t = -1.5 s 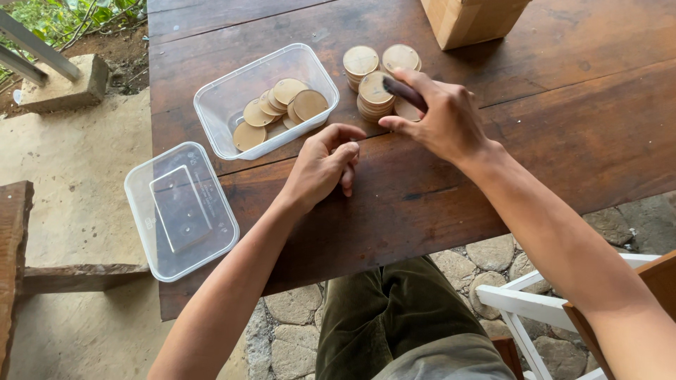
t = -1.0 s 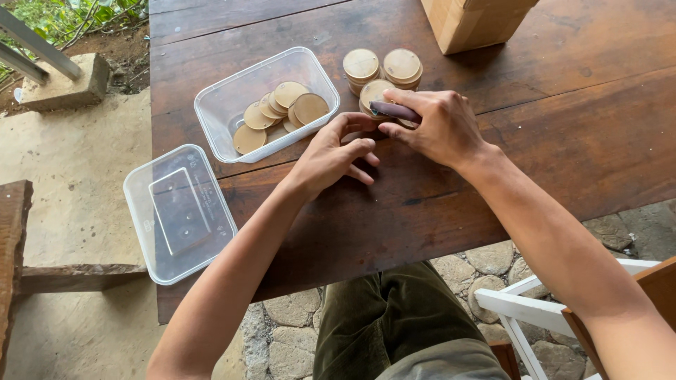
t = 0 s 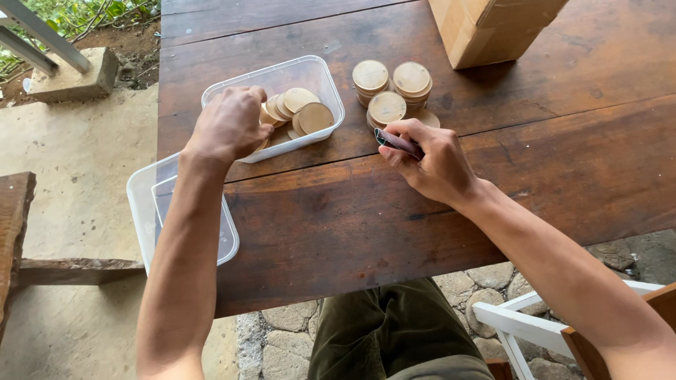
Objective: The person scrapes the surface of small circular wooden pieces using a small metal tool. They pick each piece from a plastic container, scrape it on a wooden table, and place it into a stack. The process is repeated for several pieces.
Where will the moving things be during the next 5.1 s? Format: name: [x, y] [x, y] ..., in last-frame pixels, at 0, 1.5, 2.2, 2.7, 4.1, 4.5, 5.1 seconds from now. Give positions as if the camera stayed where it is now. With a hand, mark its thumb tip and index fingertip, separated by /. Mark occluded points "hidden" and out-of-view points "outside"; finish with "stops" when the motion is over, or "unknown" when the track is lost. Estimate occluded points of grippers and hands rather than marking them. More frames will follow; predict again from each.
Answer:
dark folded scraping tool: [399, 144] [403, 132] [381, 156] [377, 153] [379, 164] [374, 147] [375, 145]
round wooden disc: hidden [380, 182] [358, 146] [362, 149] [358, 145] [361, 147] [362, 151]
left hand: [268, 131]/[263, 106] [370, 174]/[367, 194] [346, 141]/[355, 154] [350, 146]/[355, 158] [346, 145]/[351, 156] [350, 148]/[358, 159] [350, 149]/[356, 161]
right hand: [382, 145]/[383, 134] [381, 159]/[377, 151] [379, 169]/[368, 140] [390, 163]/[376, 155] [380, 162]/[366, 155] [385, 155]/[369, 140] [381, 155]/[374, 147]

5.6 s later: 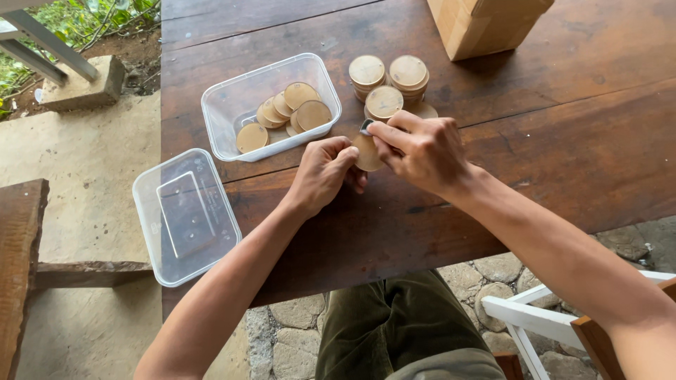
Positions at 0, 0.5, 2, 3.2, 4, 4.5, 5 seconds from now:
dark folded scraping tool: [374, 130] [367, 147] [359, 166] [366, 142] [388, 137] [366, 147] [358, 149]
right hand: [374, 139]/[372, 131] [368, 159]/[362, 153] [367, 176]/[354, 170] [379, 153]/[363, 142] [375, 147]/[373, 119] [375, 156]/[364, 145] [369, 160]/[356, 145]

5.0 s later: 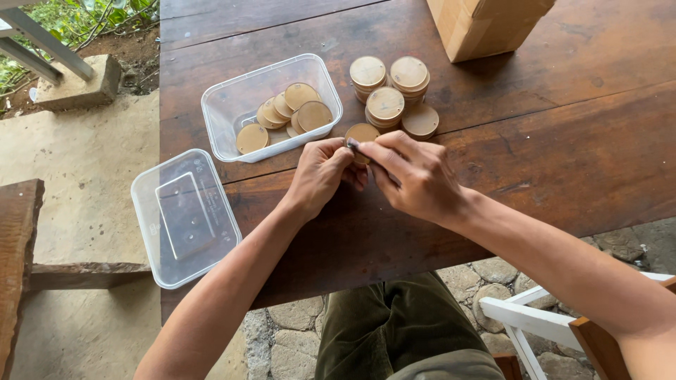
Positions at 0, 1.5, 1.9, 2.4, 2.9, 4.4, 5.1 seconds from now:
dark folded scraping tool: [359, 150] [374, 125] [364, 133] [369, 120] [369, 124] [359, 148] [365, 129]
right hand: [370, 161]/[357, 146] [392, 128]/[379, 125] [380, 145]/[365, 140] [389, 137]/[371, 128] [387, 140]/[371, 131] [378, 159]/[360, 155] [386, 149]/[368, 140]

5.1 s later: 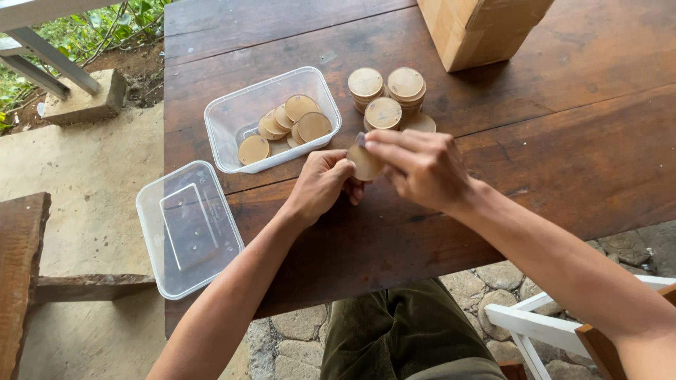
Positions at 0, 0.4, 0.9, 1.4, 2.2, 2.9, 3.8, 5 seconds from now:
dark folded scraping tool: [363, 140] [359, 164] [368, 141] [362, 157] [363, 159] [359, 160] stops
round wooden disc: [364, 161] [359, 153] [358, 152] [355, 150] [356, 153] [359, 155] stops
left hand: [354, 166]/[362, 178] [349, 160]/[357, 171] [348, 157]/[358, 167] [348, 157]/[357, 165] [348, 158]/[358, 167] [352, 161]/[360, 170] stops
right hand: [384, 160]/[366, 151] [382, 176]/[362, 175] [388, 157]/[370, 150] [386, 167]/[364, 163] [387, 170]/[367, 170] [383, 168]/[359, 167] [378, 173]/[361, 169] [380, 167]/[361, 165]

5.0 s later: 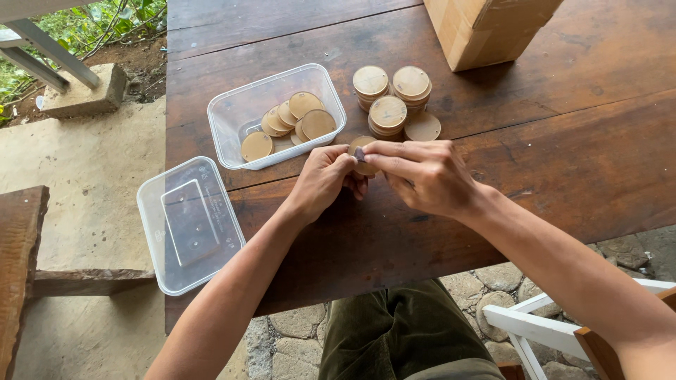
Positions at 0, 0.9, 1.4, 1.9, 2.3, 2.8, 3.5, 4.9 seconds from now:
dark folded scraping tool: [361, 155] [362, 157] [366, 153] [372, 136] [362, 156] [366, 156] [398, 140] [434, 113]
round wooden disc: [365, 154] [363, 151] [362, 152] [367, 153] [366, 157] [360, 147] [372, 153] [422, 124]
left hand: [357, 159]/[364, 171] [357, 157]/[364, 168] [356, 157]/[363, 168] [358, 157]/[364, 170] [357, 159]/[361, 173] [353, 151]/[361, 162] [360, 157]/[365, 171] [269, 143]/[251, 107]
right hand: [385, 164]/[366, 163] [385, 167]/[366, 163] [389, 162]/[366, 160] [393, 152]/[374, 145] [384, 165]/[367, 164] [388, 165]/[369, 166] [367, 179]/[383, 113] [414, 144]/[424, 98]

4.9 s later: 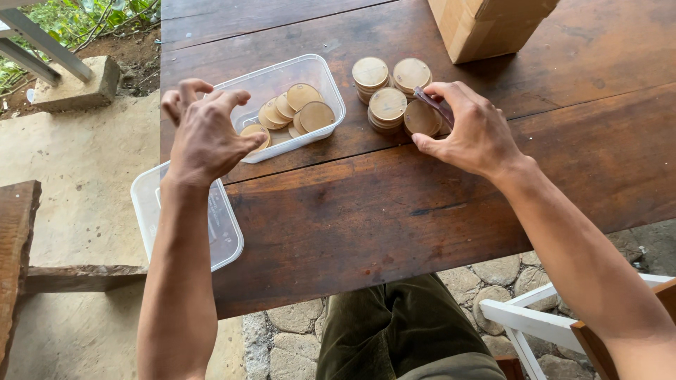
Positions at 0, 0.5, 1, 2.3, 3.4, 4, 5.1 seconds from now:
dark folded scraping tool: [434, 106] [437, 106] [443, 101] [409, 130] [375, 144] [382, 150] [383, 150]
round wooden disc: [255, 137] [255, 137] [254, 137] [383, 154] [361, 150] stops
left hand: [266, 136]/[248, 99] [264, 142]/[238, 107] [260, 146]/[243, 116] [376, 159]/[372, 160] [351, 145]/[356, 161] [352, 143]/[359, 158] [352, 147]/[356, 165]
right hand: [414, 138]/[424, 91] [418, 140]/[429, 90] [420, 133]/[435, 83] [393, 142]/[401, 127] [392, 149]/[380, 144] [387, 140]/[378, 137] [393, 165]/[369, 156]

